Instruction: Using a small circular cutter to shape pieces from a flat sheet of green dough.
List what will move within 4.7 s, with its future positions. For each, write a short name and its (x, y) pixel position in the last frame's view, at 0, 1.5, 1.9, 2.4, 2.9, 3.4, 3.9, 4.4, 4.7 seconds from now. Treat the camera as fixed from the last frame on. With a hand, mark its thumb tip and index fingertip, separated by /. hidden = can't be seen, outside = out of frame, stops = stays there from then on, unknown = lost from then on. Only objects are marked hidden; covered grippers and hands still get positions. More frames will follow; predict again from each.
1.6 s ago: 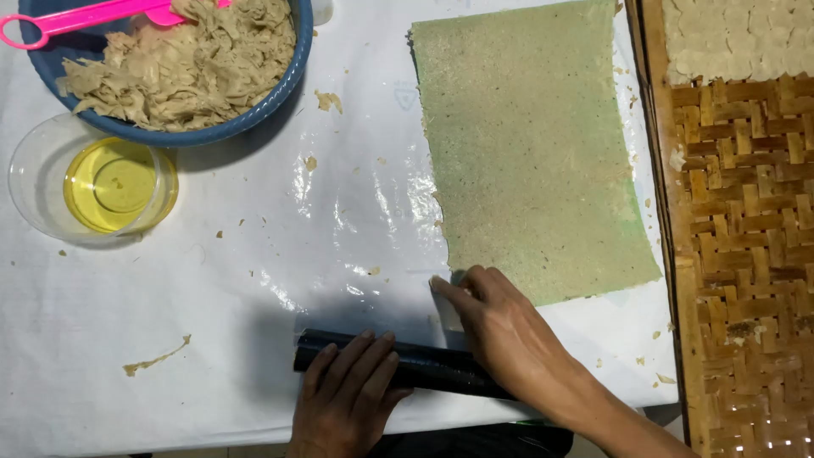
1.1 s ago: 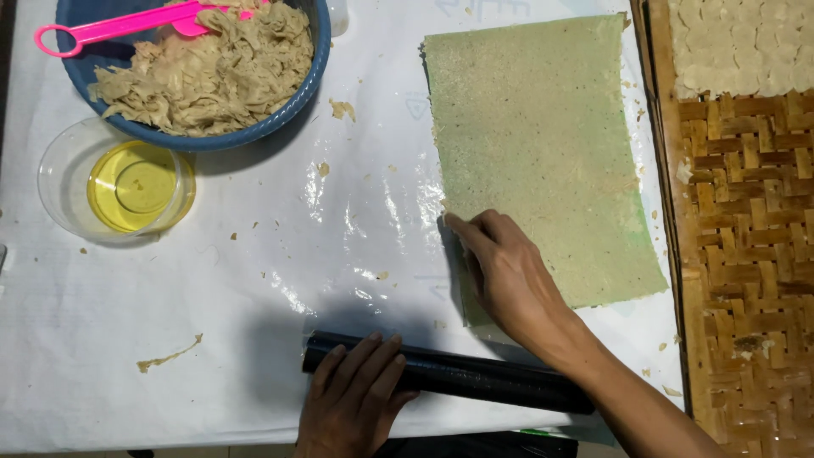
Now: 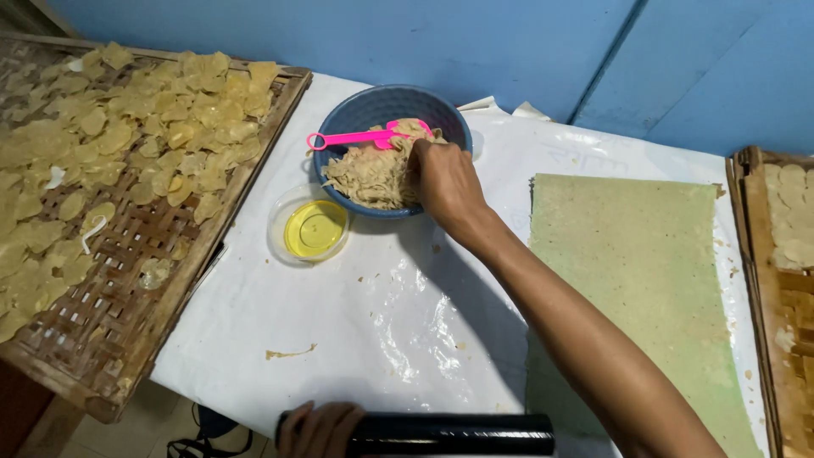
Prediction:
black rolling pin: (417, 434) (380, 284) stops
small translucent round cutter: (476, 144) (567, 159) (586, 226) (530, 254) (521, 250) (528, 255) (557, 254) (554, 248) (563, 249)
green sheet of flattened dough: (630, 312) (630, 312) (630, 312) (597, 306) (597, 298) (604, 319) (601, 318) (607, 318) (617, 323)
left hand: (365, 423)/(360, 410) (522, 238)/(521, 214) (507, 234)/(522, 214) (501, 240)/(516, 241) (500, 239)/(515, 236) (501, 236)/(519, 241) stops
right hand: (424, 174)/(420, 172) (576, 147)/(596, 138) (579, 234)/(591, 225) (525, 268)/(542, 236) (513, 262)/(533, 241) (520, 262)/(534, 241) (555, 269)/(563, 238) (541, 257)/(559, 239) (556, 258)/(563, 237)

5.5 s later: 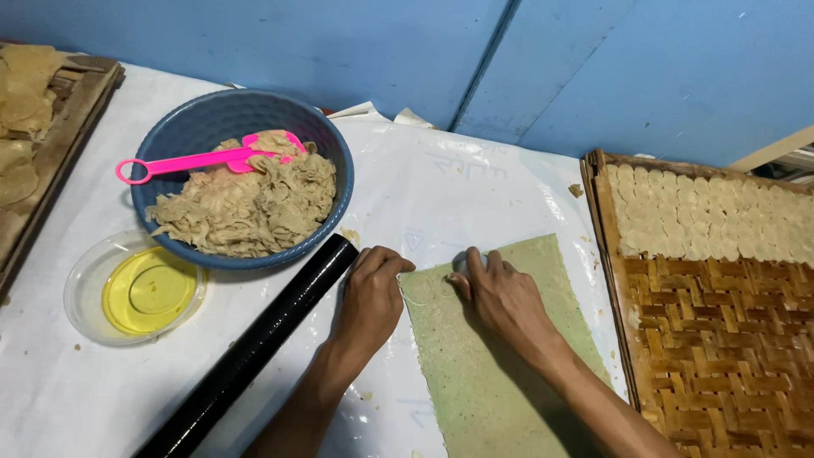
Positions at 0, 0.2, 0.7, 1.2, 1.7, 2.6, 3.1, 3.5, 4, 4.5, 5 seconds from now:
small translucent round cutter: (464, 265) (465, 266) (513, 267) (496, 266) (494, 265) (523, 259) (519, 255) (565, 254) (548, 250) (547, 252) (451, 323)
right hand: (457, 278)/(469, 263) (458, 278)/(469, 261) (506, 279)/(514, 255) (487, 274)/(498, 253) (487, 273)/(497, 259) (513, 264)/(525, 250) (509, 264)/(523, 255) (556, 264)/(564, 248) (539, 259)/(549, 247) (538, 261)/(550, 251) (438, 338)/(454, 307)

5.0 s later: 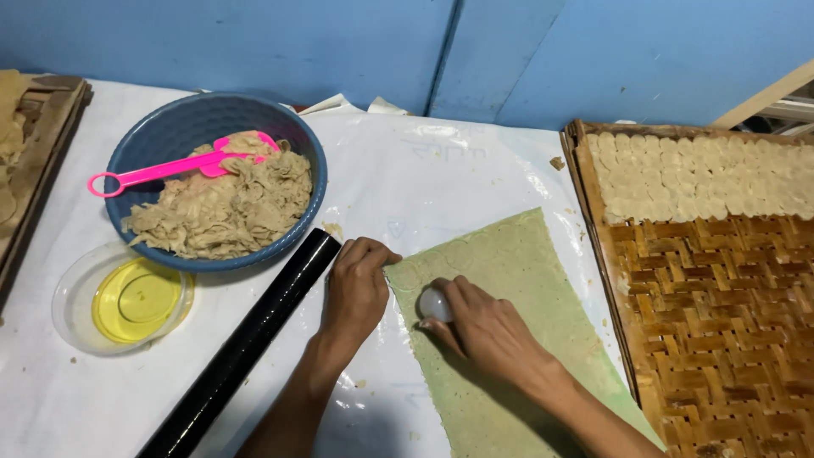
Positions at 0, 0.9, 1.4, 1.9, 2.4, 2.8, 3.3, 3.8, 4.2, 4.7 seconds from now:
small translucent round cutter: (435, 304) (416, 302) (423, 334) (422, 330) (441, 293) (440, 288) (461, 280) (450, 320) (448, 314) (475, 285)
right hand: (423, 320)/(438, 288) (407, 309)/(419, 287) (407, 346)/(428, 314) (408, 344)/(428, 314) (432, 304)/(446, 272) (433, 299)/(442, 275) (459, 292)/(463, 266) (437, 331)/(454, 298) (431, 321)/(453, 299) (467, 294)/(479, 266)

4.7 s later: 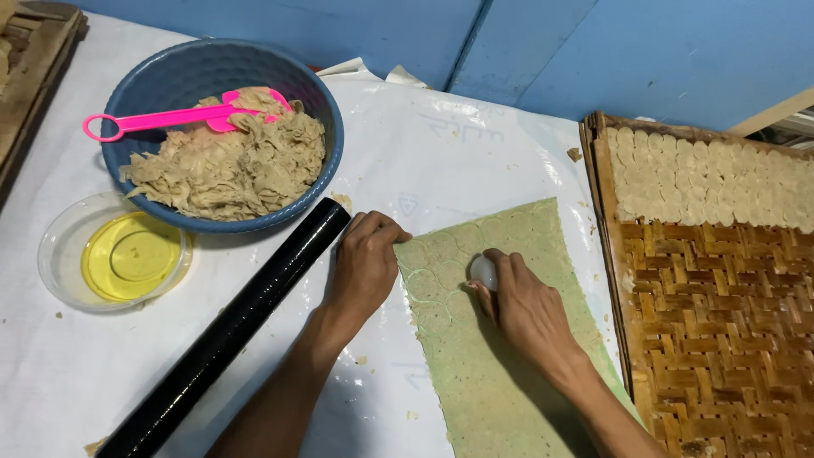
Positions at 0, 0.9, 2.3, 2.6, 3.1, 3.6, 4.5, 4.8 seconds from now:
small translucent round cutter: (483, 272) (474, 261) (487, 295) (507, 277) (502, 256) (504, 257) (516, 290) (516, 286)
right hand: (476, 281)/(488, 254) (464, 273)/(477, 252) (477, 308)/(485, 285) (503, 288)/(511, 265) (492, 262)/(508, 249) (494, 265)/(508, 248) (504, 299)/(523, 284) (504, 290)/(517, 279)

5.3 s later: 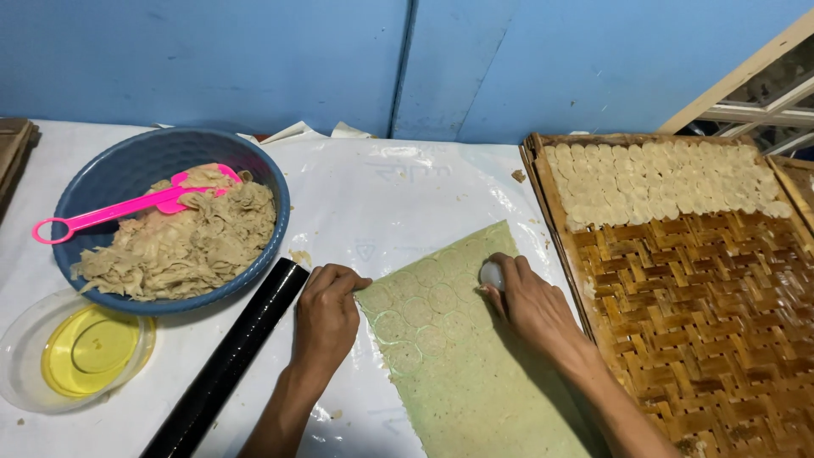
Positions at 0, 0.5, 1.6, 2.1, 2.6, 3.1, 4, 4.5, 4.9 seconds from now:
small translucent round cutter: (492, 275) (487, 275) (508, 304) (508, 303) (516, 265) (514, 266) (530, 289) (499, 304) (471, 317)
left hand: (344, 289)/(368, 288) (345, 289)/(368, 290) (347, 287)/(370, 288) (346, 288)/(370, 288) (347, 286)/(370, 289) (349, 287)/(372, 290) (350, 285)/(373, 287) (347, 292)/(370, 281) (332, 280)/(335, 246)
right hand: (486, 284)/(492, 263) (482, 286)/(488, 268) (500, 312)/(506, 292) (501, 314)/(505, 293) (510, 275)/(515, 257) (506, 276)/(513, 261) (526, 293)/(532, 281) unknown

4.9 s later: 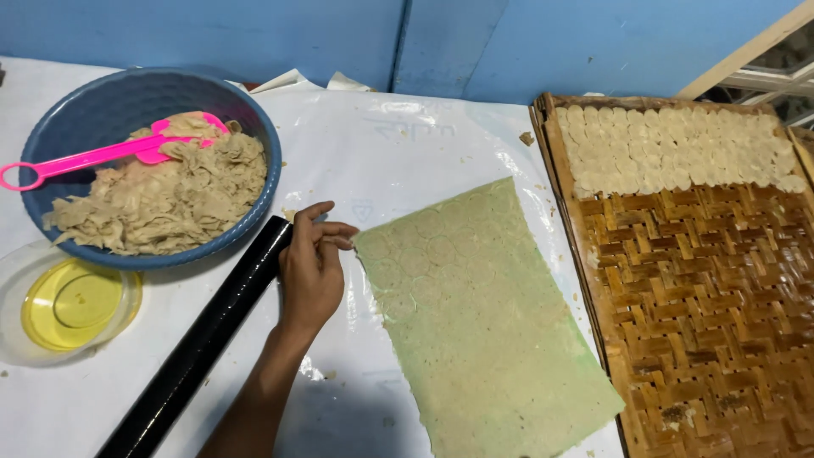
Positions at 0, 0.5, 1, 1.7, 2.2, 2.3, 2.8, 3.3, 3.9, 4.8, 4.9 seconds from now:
small translucent round cutter: (471, 285) (430, 304) (395, 282) (428, 311) (408, 314) (407, 311) (431, 270) (425, 268) (451, 268) (431, 298) (432, 297)
green sheet of flattened dough: (477, 312) (463, 279) stops

